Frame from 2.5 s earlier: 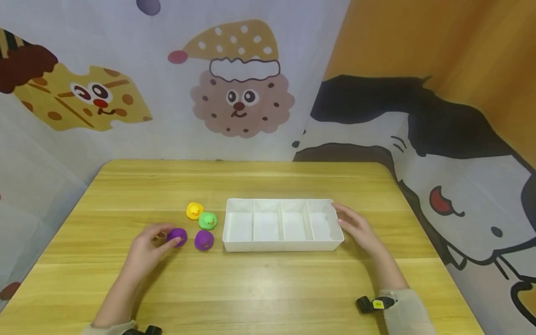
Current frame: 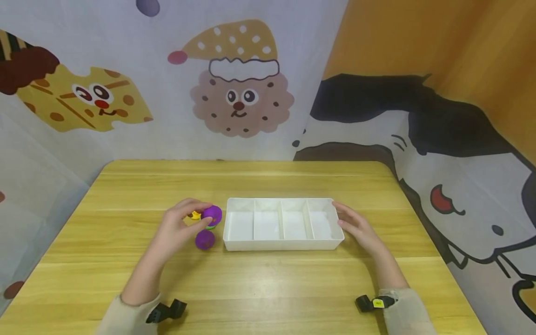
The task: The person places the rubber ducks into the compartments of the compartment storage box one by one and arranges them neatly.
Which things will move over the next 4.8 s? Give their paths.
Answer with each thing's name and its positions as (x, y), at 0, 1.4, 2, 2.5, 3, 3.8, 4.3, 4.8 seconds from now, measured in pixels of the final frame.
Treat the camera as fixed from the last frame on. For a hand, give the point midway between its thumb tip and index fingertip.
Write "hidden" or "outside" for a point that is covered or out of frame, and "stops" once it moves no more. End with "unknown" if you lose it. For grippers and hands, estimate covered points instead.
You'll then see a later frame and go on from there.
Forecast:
purple rubber duck: (212, 216) (272, 216) (294, 218) (311, 215) (319, 215) (320, 221) stops
left hand: (212, 214) (276, 215) (300, 218) (316, 213) (325, 213) (327, 219) stops

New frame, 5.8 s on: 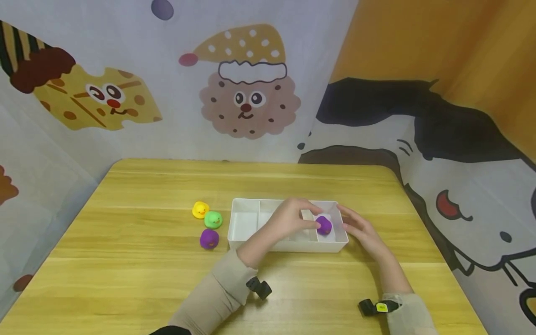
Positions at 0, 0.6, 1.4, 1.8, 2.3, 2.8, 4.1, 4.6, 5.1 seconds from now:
purple rubber duck: (209, 239) (209, 239) (209, 239) (209, 239) (209, 238) (210, 240) (216, 228) (231, 224) (252, 220)
left hand: (323, 219) (288, 221) (231, 223) (215, 229) (208, 238) (211, 240) (215, 231) (231, 227) (253, 223)

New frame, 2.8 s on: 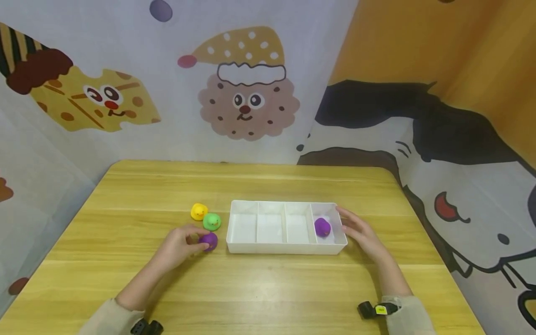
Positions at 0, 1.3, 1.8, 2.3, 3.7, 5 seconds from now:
purple rubber duck: (209, 242) (214, 230) (229, 227) (251, 223) (296, 217) (295, 225)
left hand: (210, 242) (213, 233) (230, 229) (252, 225) (299, 218) (301, 226)

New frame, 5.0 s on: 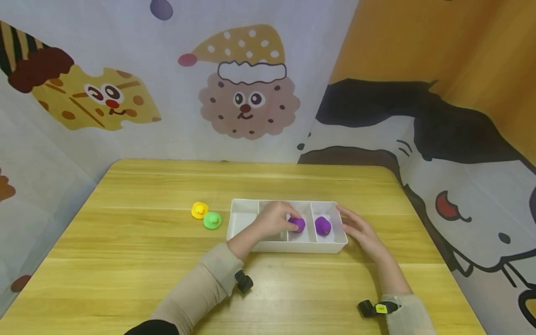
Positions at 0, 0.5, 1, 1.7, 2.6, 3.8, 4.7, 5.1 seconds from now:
left hand: (302, 225) (302, 227) (302, 228) (301, 222) (269, 213) (206, 202) (200, 209) (200, 209)

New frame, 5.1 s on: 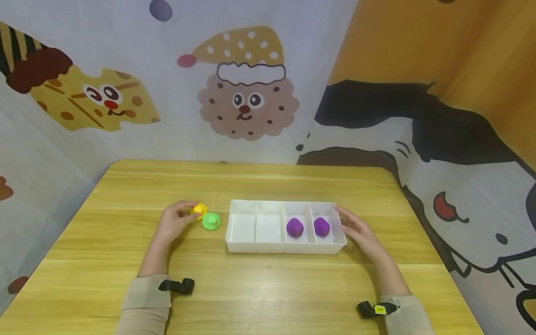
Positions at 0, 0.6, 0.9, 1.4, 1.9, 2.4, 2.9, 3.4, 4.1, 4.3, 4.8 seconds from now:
yellow rubber duck: (199, 211) (196, 207) (194, 203) (201, 199) (221, 203) (235, 207) (248, 211) (261, 215) (266, 220) stops
left hand: (199, 210) (196, 205) (195, 201) (202, 198) (221, 203) (237, 207) (251, 211) (263, 216) (268, 219) stops

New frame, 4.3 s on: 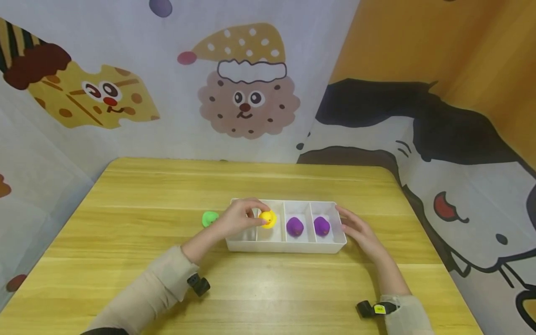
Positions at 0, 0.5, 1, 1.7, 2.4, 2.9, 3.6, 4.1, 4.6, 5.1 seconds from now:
left hand: (270, 219) (271, 221) (273, 223) (273, 226) (270, 221) (255, 216) (224, 209) (213, 212) (210, 217) (213, 219)

